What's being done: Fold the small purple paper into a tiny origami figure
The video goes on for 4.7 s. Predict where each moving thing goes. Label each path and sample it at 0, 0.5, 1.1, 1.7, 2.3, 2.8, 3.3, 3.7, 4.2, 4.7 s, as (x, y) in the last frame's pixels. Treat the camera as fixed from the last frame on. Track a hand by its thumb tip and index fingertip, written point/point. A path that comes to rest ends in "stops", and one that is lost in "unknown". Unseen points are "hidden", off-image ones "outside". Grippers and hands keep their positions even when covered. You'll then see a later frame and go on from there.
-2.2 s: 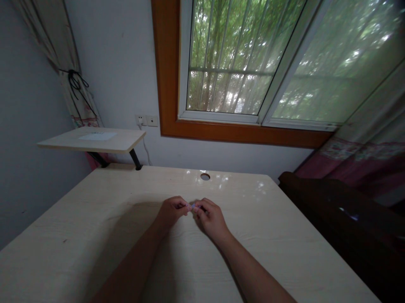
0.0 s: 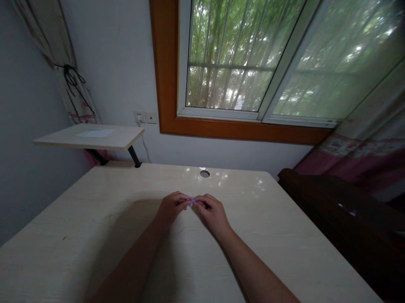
small purple origami paper: (192, 201) (191, 201) (190, 200) (193, 197) (206, 186) (200, 191) (196, 193) (201, 192) (197, 194) (191, 196)
left hand: (190, 202)/(192, 201) (191, 202)/(192, 201) (189, 200)/(189, 199) (190, 201)/(188, 193) (187, 199)/(187, 196) (187, 198)/(187, 197) stops
right hand: (195, 204)/(193, 202) (195, 204)/(193, 203) (198, 200)/(195, 201) (201, 198)/(198, 200) (213, 192)/(212, 193) (208, 196)/(207, 197) (206, 195)/(204, 196) (207, 194)/(205, 194) (205, 195)/(203, 196) (201, 198)/(198, 200)

